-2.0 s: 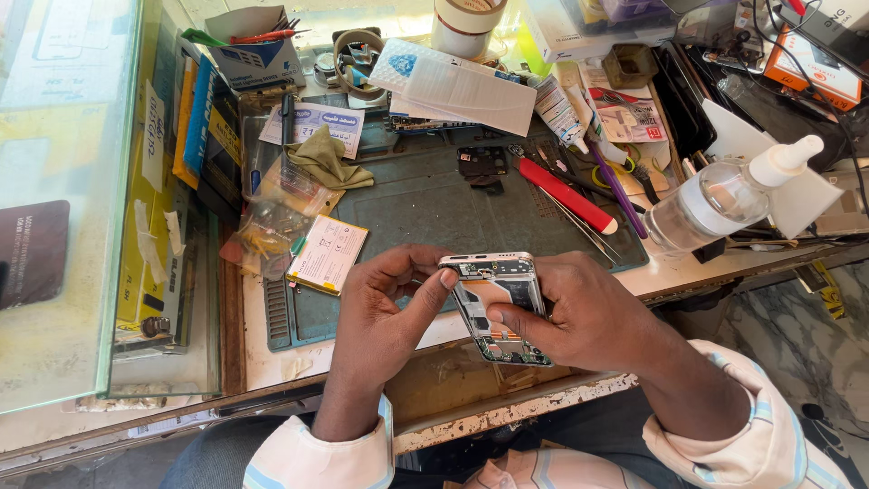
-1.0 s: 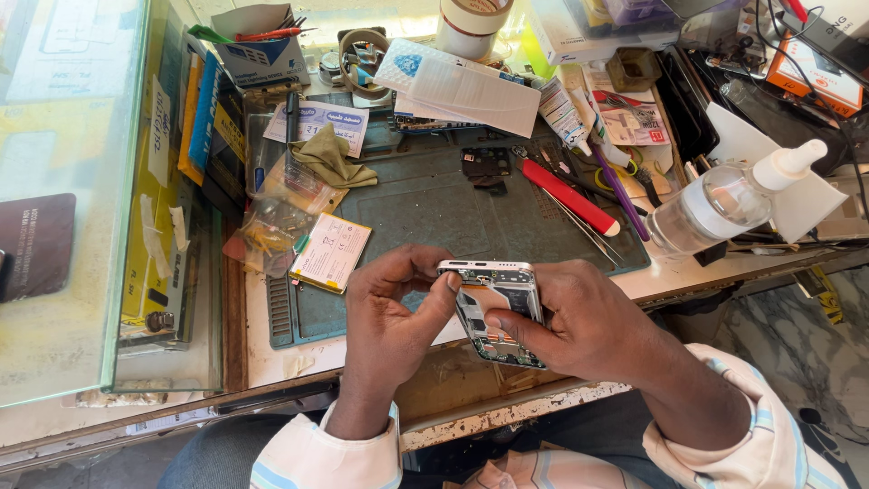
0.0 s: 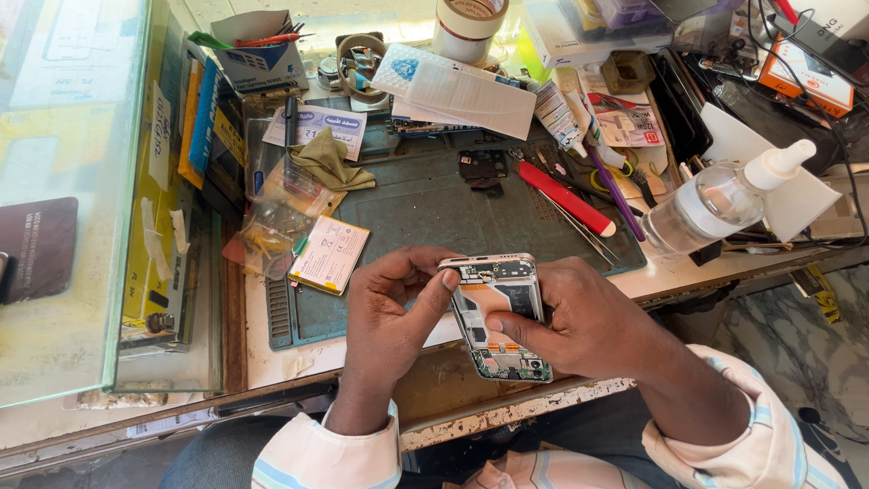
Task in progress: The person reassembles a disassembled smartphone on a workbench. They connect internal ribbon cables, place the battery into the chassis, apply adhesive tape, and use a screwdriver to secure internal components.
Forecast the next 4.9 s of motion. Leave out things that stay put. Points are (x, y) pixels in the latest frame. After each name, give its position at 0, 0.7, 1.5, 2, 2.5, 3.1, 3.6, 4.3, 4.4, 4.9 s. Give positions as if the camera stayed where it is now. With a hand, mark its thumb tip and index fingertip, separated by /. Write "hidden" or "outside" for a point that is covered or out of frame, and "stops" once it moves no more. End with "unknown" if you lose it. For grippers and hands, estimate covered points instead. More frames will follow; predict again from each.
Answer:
left hand: (454, 278)/(457, 265) (452, 281)/(458, 268) (451, 283)/(454, 275) (451, 281)/(459, 269) (452, 276)/(460, 256) (449, 277)/(458, 261) (450, 269)/(461, 251) (450, 271)/(460, 250) (455, 272)/(461, 246) (456, 272)/(455, 254)

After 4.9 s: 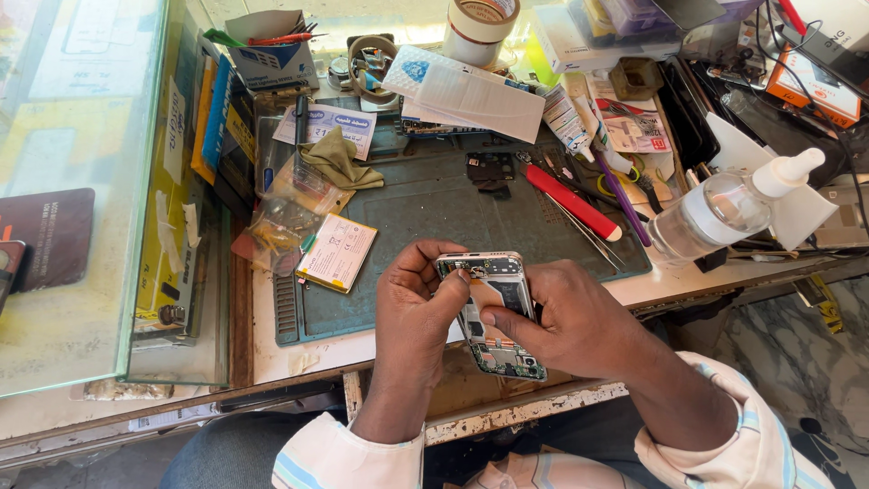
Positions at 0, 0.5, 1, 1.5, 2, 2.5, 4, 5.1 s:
opened smartphone chassis: (492, 315) (490, 312) (493, 309) (494, 310) (495, 307) (498, 302) (500, 292) (495, 300)
left hand: (463, 273)/(463, 254) (467, 269)/(467, 251) (475, 274)/(470, 248) (475, 275)/(475, 254) (469, 270)/(470, 235) (463, 253)/(478, 230) (459, 255)/(471, 233) (460, 252)/(475, 236)
right hand: (485, 316)/(505, 316) (486, 317)/(496, 317) (490, 313)/(496, 311) (493, 314)/(493, 307) (487, 306)/(494, 293) (487, 289)/(498, 289) stops

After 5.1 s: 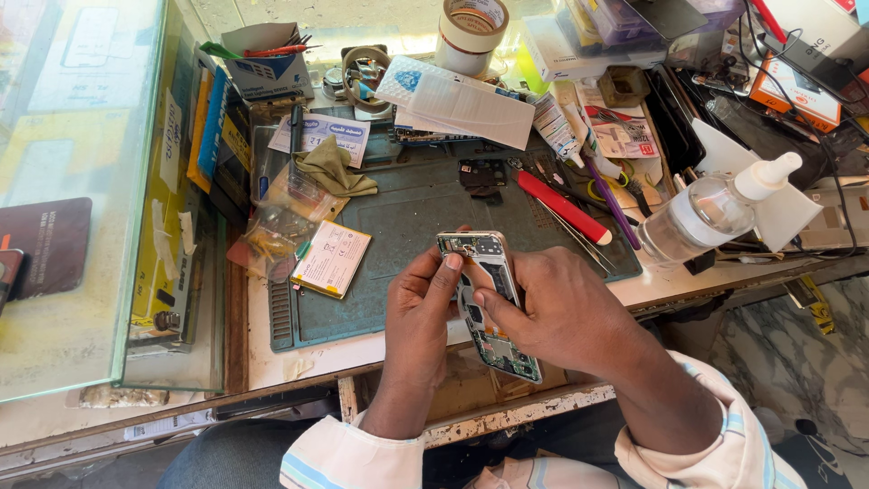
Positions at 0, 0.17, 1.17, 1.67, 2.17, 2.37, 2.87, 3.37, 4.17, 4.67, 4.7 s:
opened smartphone chassis: (489, 306) (484, 304) (463, 298) (465, 308) (467, 313) (467, 314) (468, 314) (472, 318) stops
metal tweezers: (576, 235) (576, 235) (568, 229) (570, 191) (539, 227) stops
left hand: (453, 258)/(468, 242) (448, 259)/(465, 253) (430, 250)/(444, 247) (442, 253)/(458, 251) (449, 255)/(463, 252) (450, 257)/(464, 256) (451, 255)/(465, 252) (455, 258)/(470, 259) stops
right hand: (482, 298)/(491, 289) (473, 298)/(493, 292) (583, 254)/(591, 248) (537, 221)/(540, 200) (492, 247)/(512, 228) (492, 247)/(511, 229) (491, 248)/(507, 230) (489, 252)/(505, 229) stops

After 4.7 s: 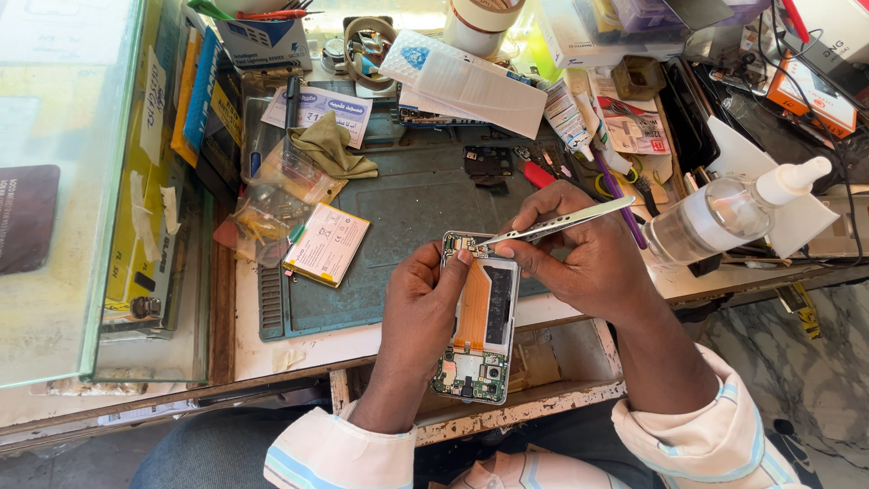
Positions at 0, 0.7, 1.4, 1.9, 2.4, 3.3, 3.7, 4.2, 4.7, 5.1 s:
opened smartphone chassis: (477, 316) (473, 322) (483, 302) (527, 255) (507, 223) (512, 232) (499, 236) (493, 234) (492, 242) (498, 241)
metal tweezers: (558, 223) (566, 235) (590, 234) (592, 209) (567, 187) (568, 195) (557, 204) (550, 204) (549, 212) (555, 211)
left hand: (466, 251)/(477, 254) (466, 252)/(473, 258) (460, 252)/(473, 250) (502, 246)/(499, 227) (490, 219)/(495, 201) (493, 229)/(500, 213) (473, 233)/(484, 224) (462, 230)/(479, 224) (461, 237)/(475, 237) (476, 233)/(484, 230)
right hand: (507, 249)/(523, 226) (513, 256)/(533, 230) (549, 218)/(536, 202) (533, 250)/(545, 208) (509, 226)/(524, 191) (503, 232)/(525, 196) (492, 237)/(513, 204) (489, 241)/(506, 205) (484, 256)/(507, 222) (493, 247)/(516, 214)

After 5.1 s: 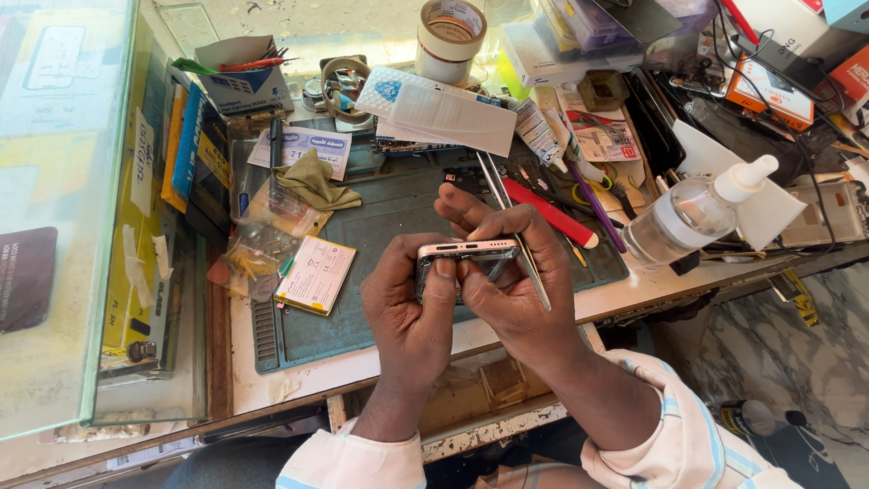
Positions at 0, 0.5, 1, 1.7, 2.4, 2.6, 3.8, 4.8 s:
opened smartphone chassis: (466, 264) (400, 254) (390, 258) (403, 272) (406, 278) (404, 279) (378, 277) (470, 249)
metal tweezers: (515, 231) (552, 178) hidden hidden hidden hidden hidden hidden
flat white packet with blue logo: (436, 110) (436, 110) (436, 110) (431, 106) (427, 93) (420, 86) (468, 251) (455, 275)
translucent white sheet: (452, 117) (452, 117) (452, 117) (445, 110) (441, 96) (435, 87) (448, 109) (448, 109)
left hand: (444, 258)/(453, 253) (358, 230)/(368, 225) (330, 230)/(334, 206) (351, 235)/(359, 213) (356, 237)/(363, 216) (353, 238)/(362, 218) (319, 237)/(328, 211) (478, 189)/(449, 163)
right hand: (462, 269)/(477, 237) (549, 190)/(569, 196) (500, 175)/(515, 129) (479, 146)/(482, 126) (473, 112)/(472, 90) (470, 92)/(473, 77) (512, 268)/(501, 249) (534, 229)/(522, 232)

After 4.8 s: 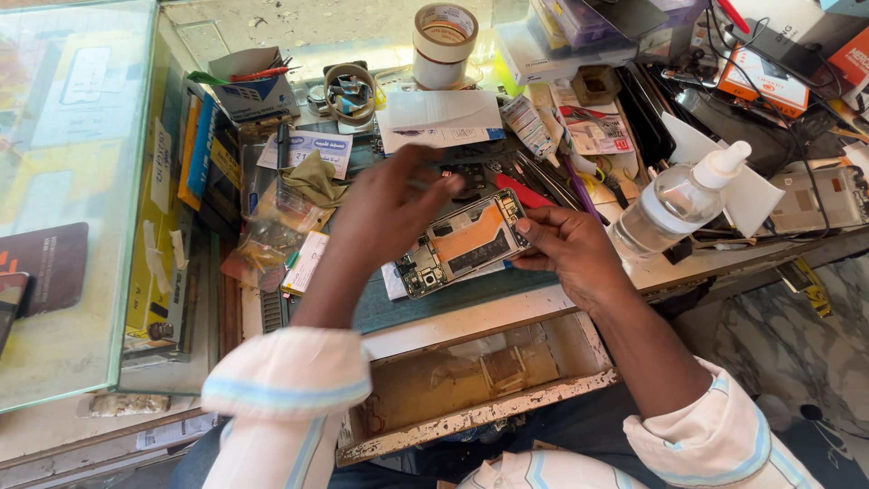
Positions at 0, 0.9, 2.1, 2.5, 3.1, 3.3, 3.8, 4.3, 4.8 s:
opened smartphone chassis: (462, 242) (441, 249) (442, 263) stops
thin precision screwdriver: hidden hidden hidden hidden hidden hidden hidden (359, 210) (383, 160)
left hand: (460, 182)/(436, 159) (412, 309)/(381, 213) (412, 315)/(385, 234) (418, 316)/(379, 229) (408, 317)/(372, 237) (405, 320)/(372, 237) (406, 307)/(378, 243) (368, 253)/(368, 247) (437, 311)/(414, 316)
right hand: (523, 221)/(514, 224) (496, 249)/(502, 218) (508, 257)/(517, 248) (448, 172)/(444, 164) (426, 180)/(431, 176) (417, 199)/(415, 194) (495, 210)/(491, 199) (331, 228)/(334, 214) (363, 176)/(358, 160)

